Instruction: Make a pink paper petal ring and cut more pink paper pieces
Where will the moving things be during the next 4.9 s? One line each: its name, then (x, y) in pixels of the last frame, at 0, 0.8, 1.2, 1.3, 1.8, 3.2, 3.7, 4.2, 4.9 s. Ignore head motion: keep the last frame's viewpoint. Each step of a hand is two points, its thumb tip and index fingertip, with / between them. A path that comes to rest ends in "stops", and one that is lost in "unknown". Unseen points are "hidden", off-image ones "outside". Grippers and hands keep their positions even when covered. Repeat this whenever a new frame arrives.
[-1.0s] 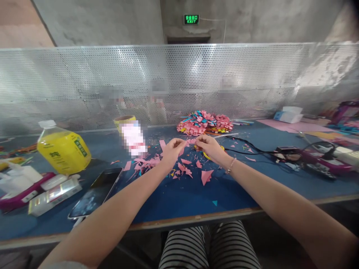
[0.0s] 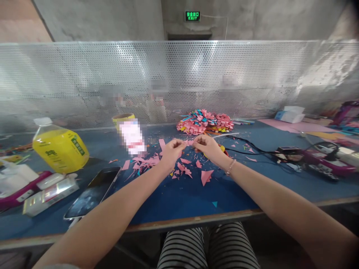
yellow hot glue gun: (209, 147) (207, 142) (209, 134) (208, 131) (205, 130) (205, 130) (205, 131) (204, 142) (205, 146)
left hand: (188, 143)/(185, 145) (184, 142)/(184, 145) (181, 141)/(180, 143) (180, 140)/(179, 143) (180, 141)/(177, 145) (180, 141)/(178, 144) stops
right hand: (192, 145)/(194, 144) (205, 148)/(212, 150) (210, 140)/(212, 139) (209, 138)/(212, 135) (206, 139)/(209, 135) (208, 138)/(209, 135) (208, 139)/(210, 135) (206, 148)/(208, 142) (184, 162)/(186, 163)

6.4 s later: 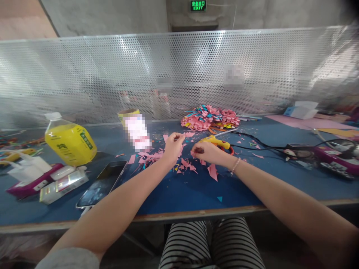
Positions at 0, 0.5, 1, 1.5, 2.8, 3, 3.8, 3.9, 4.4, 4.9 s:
small pink paper petal: (194, 152) (205, 131) (204, 133) (208, 129) (198, 138) (197, 138) (197, 136) (197, 135) (198, 135) hidden
right hand: (194, 154)/(193, 155) (204, 132)/(203, 132) (204, 135)/(204, 129) (208, 134)/(209, 129) (196, 141)/(200, 139) (196, 140)/(200, 140) (198, 139)/(203, 135) stops

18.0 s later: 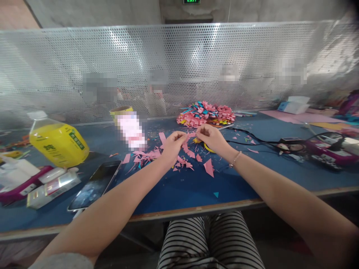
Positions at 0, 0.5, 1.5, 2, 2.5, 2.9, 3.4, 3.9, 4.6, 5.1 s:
pink paper petal chain: (186, 145) (187, 147) (184, 147) (182, 148) (181, 150) stops
yellow hot glue gun: (204, 139) (204, 139) (206, 137) (205, 137) (207, 127) (202, 125) stops
right hand: (196, 135)/(198, 135) (194, 136)/(195, 136) (210, 143)/(215, 143) (206, 145)/(208, 143) (210, 135)/(214, 132) (208, 135)/(208, 126) stops

